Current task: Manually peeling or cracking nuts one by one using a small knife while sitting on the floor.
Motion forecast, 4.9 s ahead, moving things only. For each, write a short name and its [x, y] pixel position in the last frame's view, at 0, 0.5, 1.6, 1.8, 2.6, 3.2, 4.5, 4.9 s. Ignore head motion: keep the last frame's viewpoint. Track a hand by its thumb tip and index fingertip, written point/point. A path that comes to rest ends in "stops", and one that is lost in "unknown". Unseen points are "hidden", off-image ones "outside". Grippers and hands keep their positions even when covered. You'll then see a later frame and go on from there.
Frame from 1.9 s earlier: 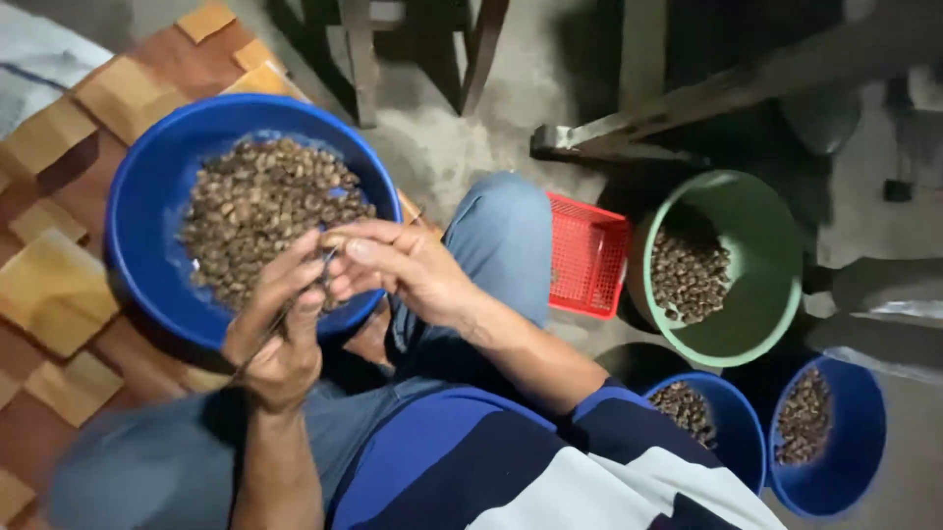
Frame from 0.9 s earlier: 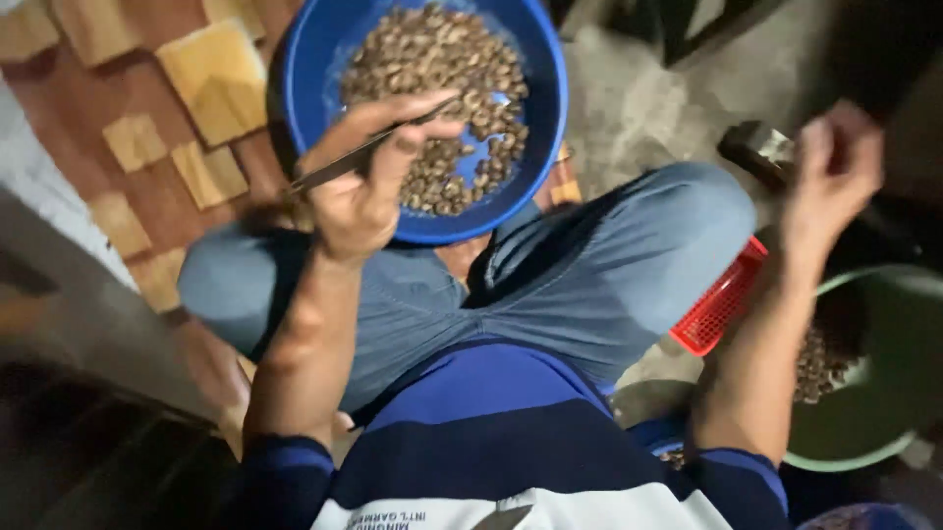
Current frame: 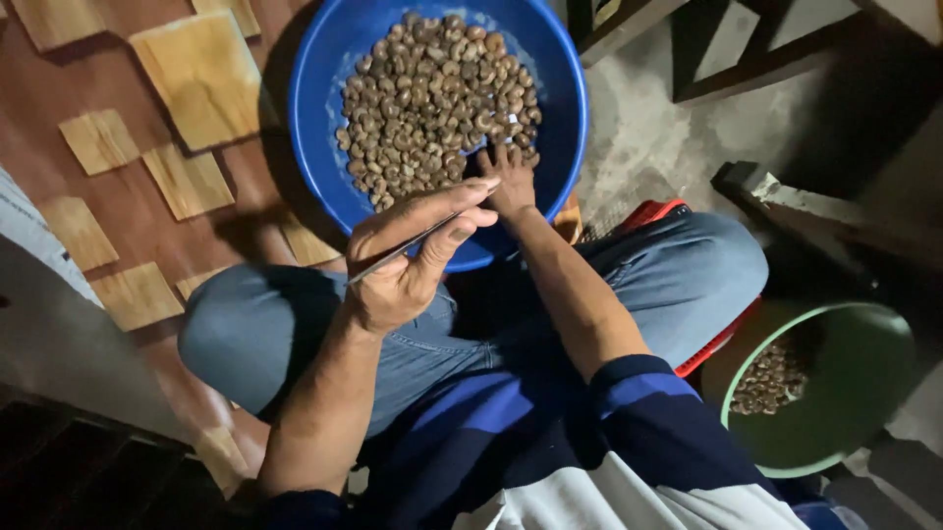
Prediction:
small metal knife: [417, 240] [446, 246] [630, 286] [701, 337] [552, 321] [517, 316] stops
brown cashew nut: hidden hidden [706, 254] [756, 260] [636, 256] [619, 283] [616, 274] [609, 278]
left hand: [470, 218]/[485, 188] [494, 220]/[510, 196] [706, 301]/[736, 302] [787, 346]/[814, 338] [621, 326]/[635, 310] [591, 320]/[607, 303] stops
right hand: [487, 170]/[484, 155] [492, 148]/[500, 136] [708, 283]/[698, 250] [764, 288]/[749, 250] [637, 283]/[641, 246] [602, 292]/[618, 257] [628, 279]/[638, 238] [608, 285]/[629, 252]

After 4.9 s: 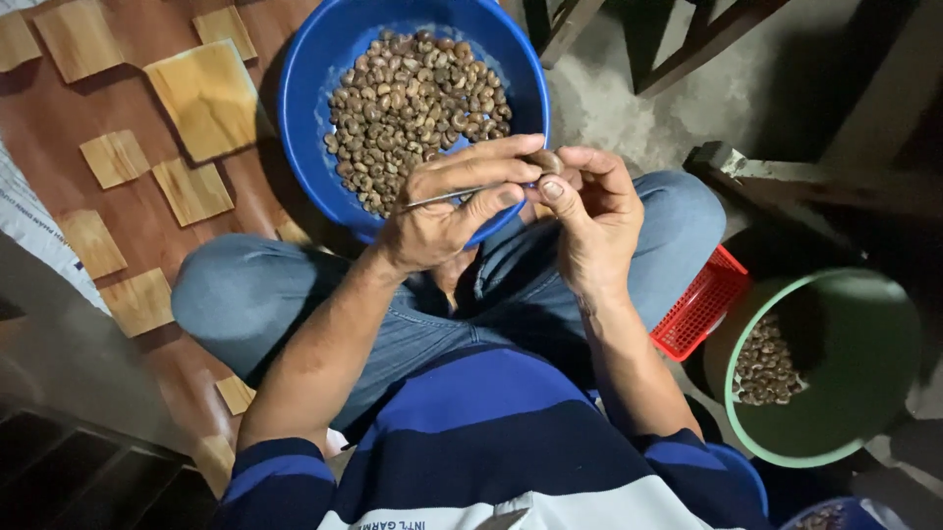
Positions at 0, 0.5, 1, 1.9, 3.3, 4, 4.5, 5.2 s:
small metal knife: [460, 193] [462, 197] [447, 169] [401, 140] [430, 160] [444, 174] [436, 176] [438, 181]
brown cashew nut: [544, 162] [549, 167] [678, 152] hidden hidden hidden hidden hidden
brown cashew nut: hidden hidden hidden hidden [509, 139] [532, 144] [524, 148] [525, 155]
left hand: [520, 186]/[532, 168] [524, 188]/[537, 169] [501, 162]/[515, 151] [444, 138]/[451, 103] [485, 144]/[494, 133] [506, 167]/[519, 150] [501, 170]/[515, 153] [497, 173]/[512, 157]
right hand: [551, 184]/[567, 156] [540, 188]/[566, 157] [672, 165]/[693, 148] [785, 132]/[808, 117] [506, 147]/[489, 116] [524, 167]/[528, 115] [519, 173]/[526, 121] [515, 181]/[526, 131]

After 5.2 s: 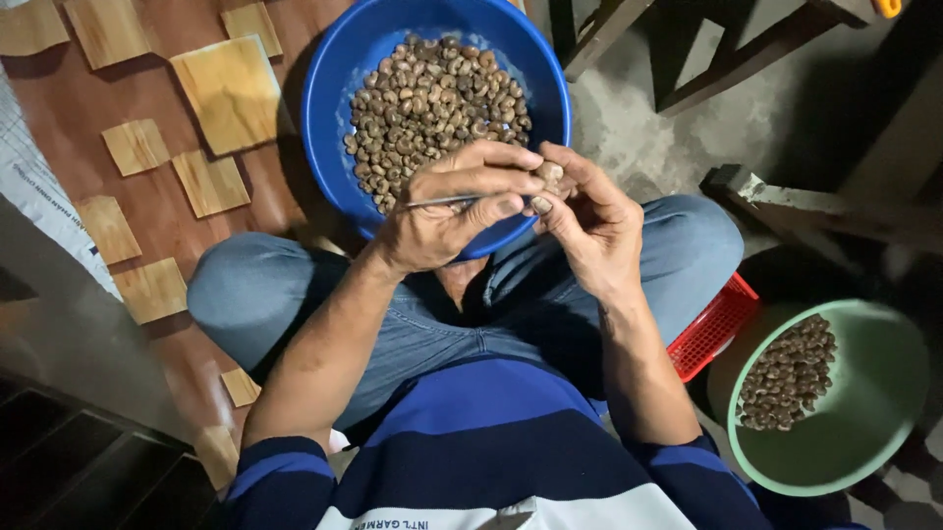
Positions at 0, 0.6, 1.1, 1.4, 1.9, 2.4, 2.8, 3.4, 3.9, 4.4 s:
small metal knife: [463, 199] [458, 190] [463, 187] [465, 191] [460, 187] [465, 151] [457, 148] [398, 106] [417, 111] [433, 159]
brown cashew nut: [550, 175] [550, 171] [547, 166] [554, 174] [570, 175] hidden hidden hidden hidden hidden
left hand: [522, 194]/[538, 179] [517, 187]/[532, 171] [522, 179]/[534, 164] [528, 186]/[538, 169] [524, 177]/[534, 169] [497, 150]/[505, 124] [496, 142]/[503, 117] [436, 90]/[451, 70] [456, 100]/[466, 78] [490, 137]/[506, 119]
right hand: [537, 199]/[550, 150] [547, 192]/[551, 145] [533, 187]/[550, 131] [538, 181]/[538, 139] [564, 176]/[555, 150] [714, 270]/[707, 277] [755, 229]/[767, 219] [492, 168]/[492, 152] [487, 174]/[486, 159] [523, 144]/[517, 100]

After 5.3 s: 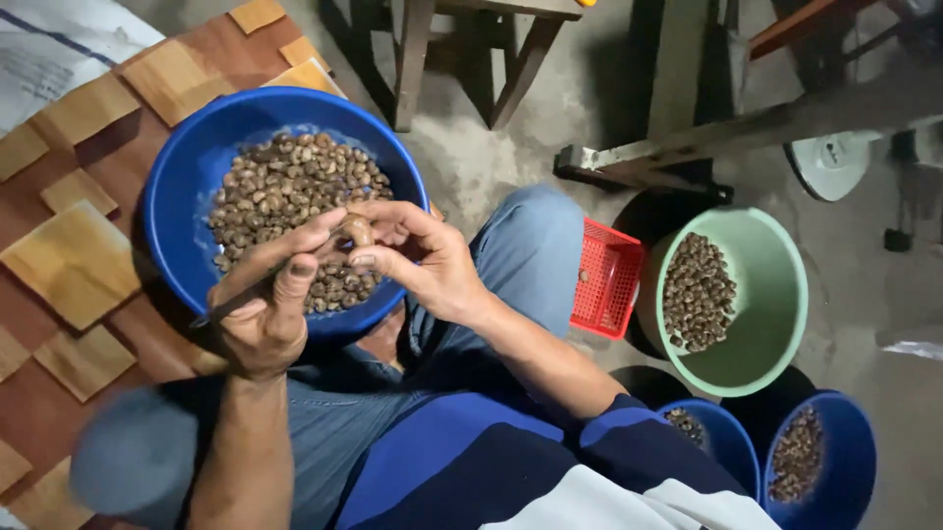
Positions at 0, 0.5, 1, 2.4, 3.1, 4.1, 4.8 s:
small metal knife: [265, 283] [256, 303] [268, 300] [274, 298] [275, 296] [286, 307] [275, 266]
left hand: [309, 257]/[324, 232] [308, 268]/[323, 245] [313, 273]/[325, 252] [319, 272]/[326, 249] [321, 272]/[329, 247] [340, 280]/[348, 259] [304, 251]/[305, 227]
right hand: [357, 258]/[355, 207] [355, 262]/[358, 216] [350, 265]/[358, 217] [378, 242]/[364, 212] [378, 242]/[358, 216] [383, 251]/[361, 237] [588, 292]/[590, 297]

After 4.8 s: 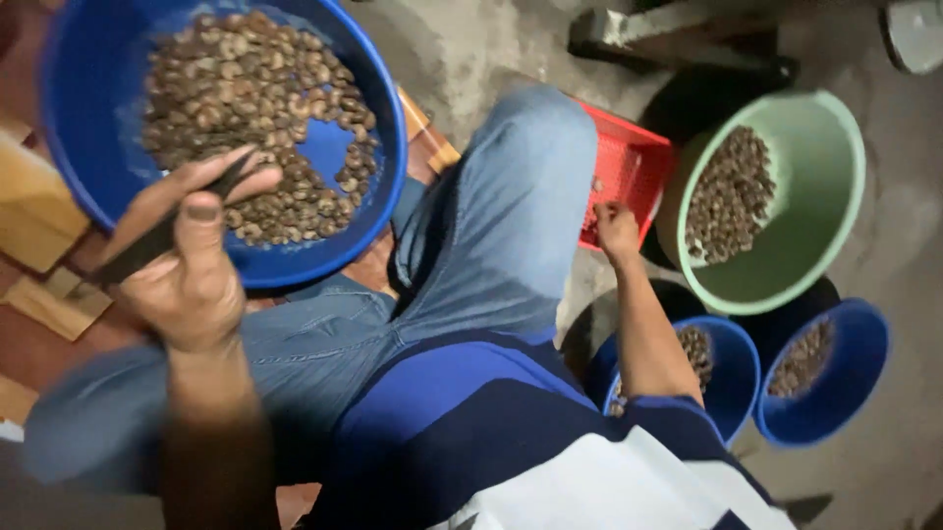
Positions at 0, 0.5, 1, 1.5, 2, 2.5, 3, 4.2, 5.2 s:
small metal knife: [172, 225] [76, 241] [27, 233] [27, 232] [120, 286] [149, 284] [152, 281] [161, 284] [162, 283]
brown cashew nut: hidden hidden hidden hidden [226, 164] [232, 186] [232, 191] [250, 180] [256, 176]
left hand: [213, 201]/[208, 165] [122, 208]/[126, 166] [57, 203]/[42, 162] [49, 202]/[44, 159] [172, 241]/[173, 209] [194, 245]/[202, 214] [198, 241]/[212, 212] [206, 248]/[212, 214] [213, 246]/[218, 213]
right hand: [602, 203]/[603, 207] [405, 10]/outside [303, 155]/[298, 136] [277, 154]/[271, 134] [277, 182]/[267, 123] [269, 198]/[263, 150] [266, 201]/[256, 162] [301, 180]/[288, 150] [317, 174]/[287, 151]

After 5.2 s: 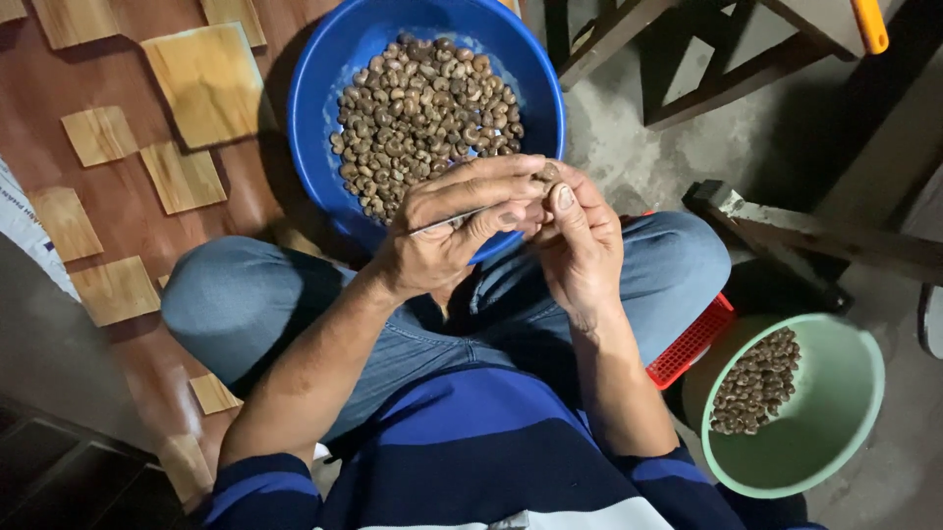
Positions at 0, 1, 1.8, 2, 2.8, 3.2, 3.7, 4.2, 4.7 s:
small metal knife: [463, 218] [455, 182] [407, 160] [359, 140] [364, 120] [379, 129] [454, 196] [468, 197] [464, 200]
left hand: [524, 211]/[541, 190] [494, 175]/[505, 153] [452, 143]/[461, 119] [401, 126]/[394, 87] [400, 112]/[402, 77] [408, 116]/[426, 86] [502, 184]/[523, 166] stops
right hand: [567, 193]/[547, 165] [780, 245]/[779, 240] [590, 102]/[593, 75] [476, 166]/[476, 159] [473, 213]/[479, 213] [474, 185]/[472, 184] [549, 182]/[548, 140] [535, 191]/[535, 147] [530, 193]/[532, 147]

